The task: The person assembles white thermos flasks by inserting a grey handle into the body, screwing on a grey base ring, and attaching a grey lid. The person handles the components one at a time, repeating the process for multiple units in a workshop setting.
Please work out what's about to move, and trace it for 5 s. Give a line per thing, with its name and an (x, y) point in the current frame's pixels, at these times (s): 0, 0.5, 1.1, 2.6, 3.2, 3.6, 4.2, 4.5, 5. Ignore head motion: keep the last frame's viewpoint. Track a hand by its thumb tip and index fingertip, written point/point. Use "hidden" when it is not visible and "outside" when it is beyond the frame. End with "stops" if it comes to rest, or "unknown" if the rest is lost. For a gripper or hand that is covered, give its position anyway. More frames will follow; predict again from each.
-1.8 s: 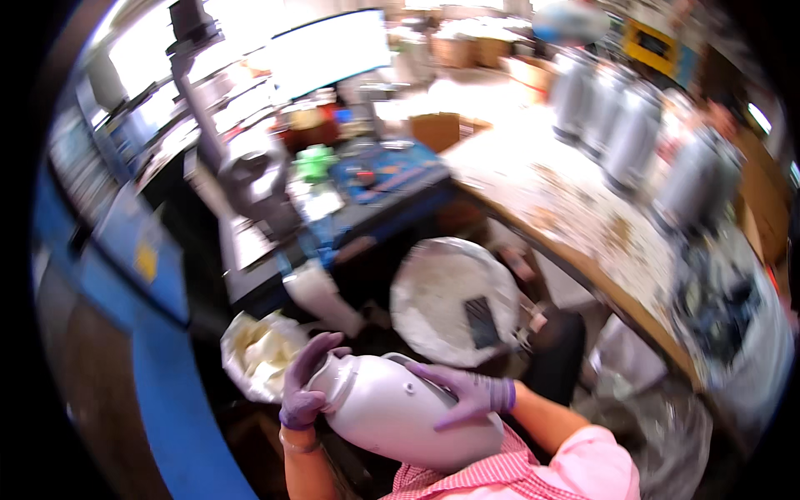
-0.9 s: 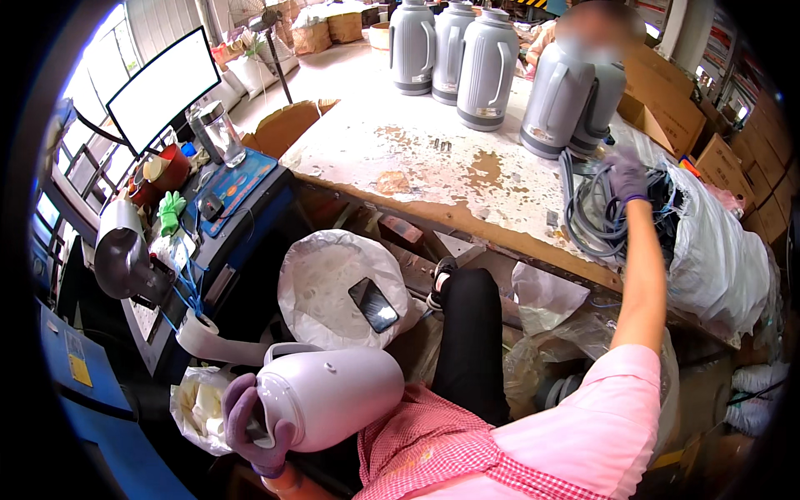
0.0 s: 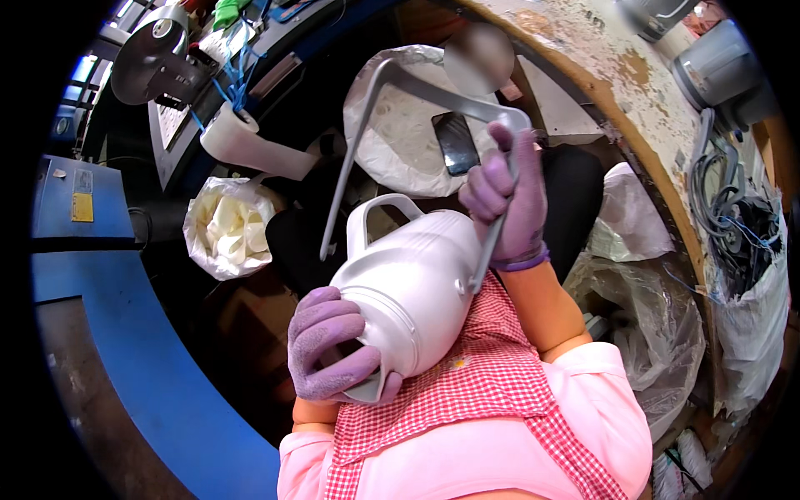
white thermos flask body: (406, 294) (409, 305) (460, 313) (482, 322) (403, 257) (431, 264) (332, 200) (310, 203) (367, 267)
grey U-shaped carry handle: (438, 95) (386, 150) (448, 159) (486, 169) (177, 308) (226, 260) (173, 251) (190, 300) (216, 317)
grey and white base ring: hidden hidden hidden hidden hidden hidden (611, 291) (489, 312) (517, 195)
left hand: (415, 378)/(370, 357) (364, 326)/(336, 253) (414, 277)/(438, 245) (429, 246)/(423, 215) (300, 317)/(264, 235) (297, 267)/(295, 222) (220, 255)/(222, 233) (234, 278)/(225, 265) (267, 307)/(261, 278)
right hand: (531, 134)/(494, 128) (465, 153)/(427, 164) (555, 177)/(499, 169) (586, 193)/(532, 178) (566, 266)/(564, 253) (593, 352)/(604, 355) (647, 306)/(629, 275) (525, 344)/(504, 297) (540, 258)/(542, 190)

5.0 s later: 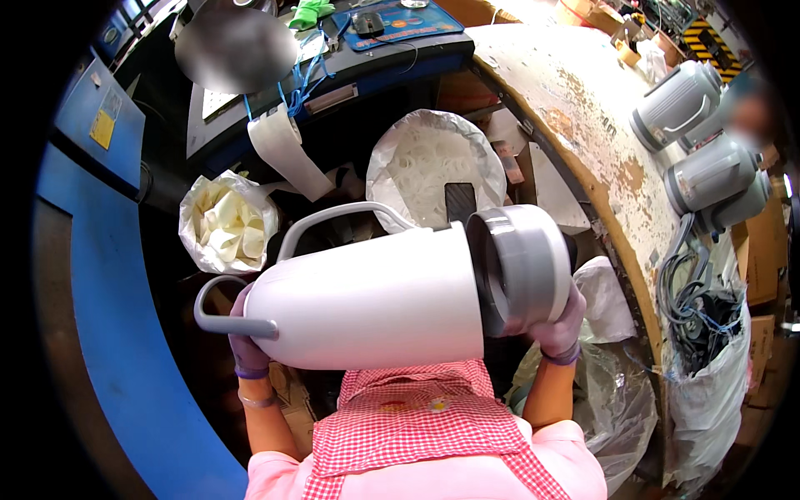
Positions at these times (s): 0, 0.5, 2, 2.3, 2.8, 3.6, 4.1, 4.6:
white thermos flask body: (365, 304) (398, 291) (394, 287) (393, 296) (392, 313) (386, 294) (355, 255) (432, 385)
grey U-shaped carry handle: (204, 304) (227, 280) (228, 264) (229, 265) (232, 269) (177, 260) (159, 264) (226, 345)
grey and white base ring: (519, 270) (545, 282) (544, 281) (547, 288) (544, 307) (520, 298) (513, 258) (504, 352)
left hand: (260, 312)/(257, 283) (286, 291)/(288, 274) (264, 266)/(284, 262) (264, 263)/(288, 264) (265, 270)/(289, 270) (221, 294)/(204, 244) (199, 266)/(220, 232) (324, 405)/(299, 355)
right hand: (529, 323)/(538, 270) (533, 354)/(566, 301) (520, 358)/(564, 284) (520, 368)/(563, 293) (529, 347)/(553, 314) (521, 322)/(551, 280) (529, 383)/(550, 272) (463, 278)/(463, 279)

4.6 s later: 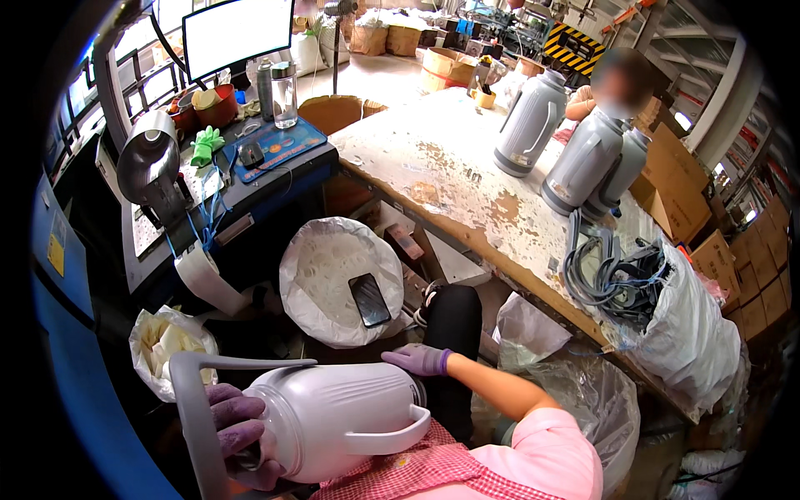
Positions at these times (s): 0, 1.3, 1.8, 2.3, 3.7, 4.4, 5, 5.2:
white thermos flask body: (338, 419) (517, 130) (515, 114) stops
grey and white base ring: (418, 394) (495, 183) (496, 151) stops
white thermos flask body: hidden hidden outside outside (370, 394) (309, 382) (285, 383) (288, 372)
left hand: (280, 463)/(249, 425) (217, 411)/(191, 382) outside outside (361, 343)/(362, 308) (250, 371)/(250, 312) (291, 395)/(239, 357) (291, 379)/(244, 343)
right hand: (382, 354)/(386, 355) (520, 150)/(525, 159) (390, 280)/(383, 247) (365, 336)/(353, 322) (356, 353)/(357, 329) (494, 77)/(499, 69) (359, 269)/(368, 265) (353, 262)/(354, 257)

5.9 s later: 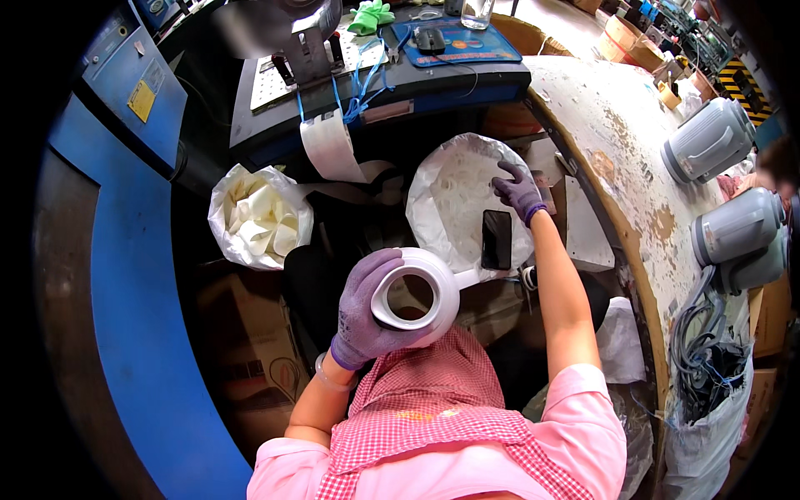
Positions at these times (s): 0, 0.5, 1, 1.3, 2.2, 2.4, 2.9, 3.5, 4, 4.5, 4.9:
white thermos flask body: (415, 295) (410, 300) (406, 295) (422, 273) (412, 241) (406, 239) (410, 216) (388, 218) (418, 239) (428, 212) (429, 233)
small white sealing ring: hidden hidden (489, 198) (431, 285) hidden hidden (426, 275) hidden hidden hidden hidden
left hand: (431, 319)/(405, 265) (422, 326)/(394, 270) (420, 318)/(391, 263) (447, 303)/(424, 252) (465, 291)/(452, 234) (458, 289)/(450, 237) (446, 276)/(433, 218) (416, 274)/(348, 214) (408, 296)/(398, 280) (398, 294)/(361, 247) (410, 306)/(377, 272)
right hand: (492, 177)/(493, 173) (474, 242)/(474, 231) (482, 213)/(488, 216) (459, 310)/(434, 287) (470, 307)/(454, 292) (469, 296)/(449, 287) (462, 293)/(441, 266) (519, 188)/(506, 183) (530, 212)/(515, 204) (465, 108)/(474, 75) (351, 151)/(341, 132)

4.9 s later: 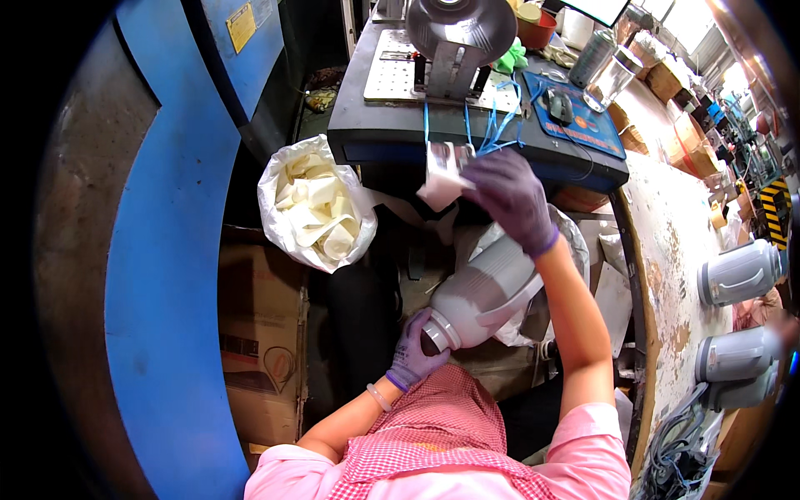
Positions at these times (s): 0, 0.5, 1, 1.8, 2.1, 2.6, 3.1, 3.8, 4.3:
white thermos flask body: (490, 290) (486, 297) (503, 284) (490, 297) (491, 297) (490, 299) (502, 291) (628, 103) (474, 5)
white thermos flask body: (460, 25) (460, 25) (460, 25) (460, 25) (460, 25) (460, 25) (460, 25) (436, 12) (272, 108)
printed sticker label: hidden (439, 175) (426, 293) (534, 253) (535, 254) (532, 257) (555, 249) hidden hidden
left hand: (448, 352)/(427, 311) (456, 355)/(425, 305) (452, 365)/(439, 312) (445, 363)/(426, 307) (447, 363)/(427, 307) (444, 363)/(422, 307) (420, 345)/(401, 295) (404, 20)/(392, 26) (326, 230)/(308, 212)
right hand: (469, 196)/(467, 173) (441, 188)/(437, 171) (437, 307)/(437, 296) (549, 262)/(545, 267) (550, 263)/(546, 268) (554, 281)/(565, 277) (592, 260)/(602, 238) (647, 180)/(632, 179) (508, 33)/(511, 36)

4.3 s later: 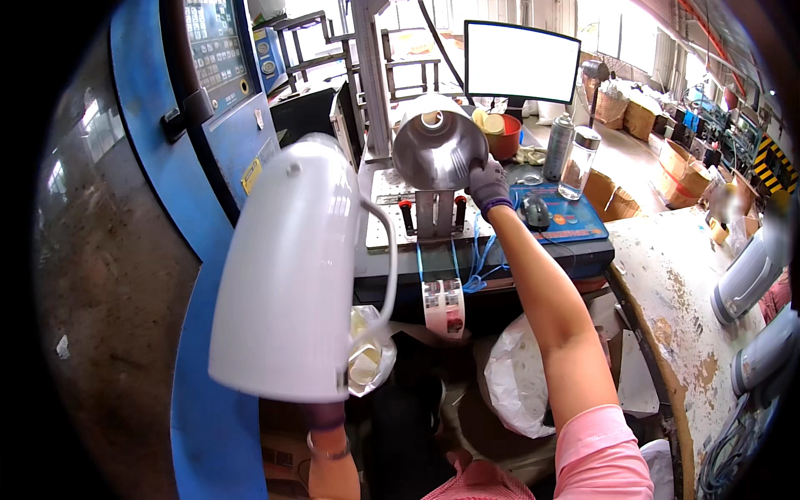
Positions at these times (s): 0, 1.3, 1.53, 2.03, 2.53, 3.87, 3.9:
white thermos flask body: (439, 141) (459, 167) (459, 167) (459, 167) (459, 167) hidden hidden
white thermos flask body: (290, 269) (562, 472) (568, 472) (562, 469) outside outside outside
grey U-shaped carry handle: hidden hidden (718, 442) (736, 430) (497, 496) (550, 414) (554, 416)
left hand: (347, 363)/(331, 349) (486, 476)/(487, 391) (509, 480)/(515, 415) (525, 482)/(523, 415) outside/(527, 488) (494, 494)/(484, 426) (502, 487)/(496, 430)
right hand: (474, 158)/(478, 158) (699, 465)/(715, 459) (696, 476)/(706, 467) (732, 446)/(739, 437) (574, 489)/(601, 436) (595, 442)/(570, 435) (600, 444)/(575, 436)

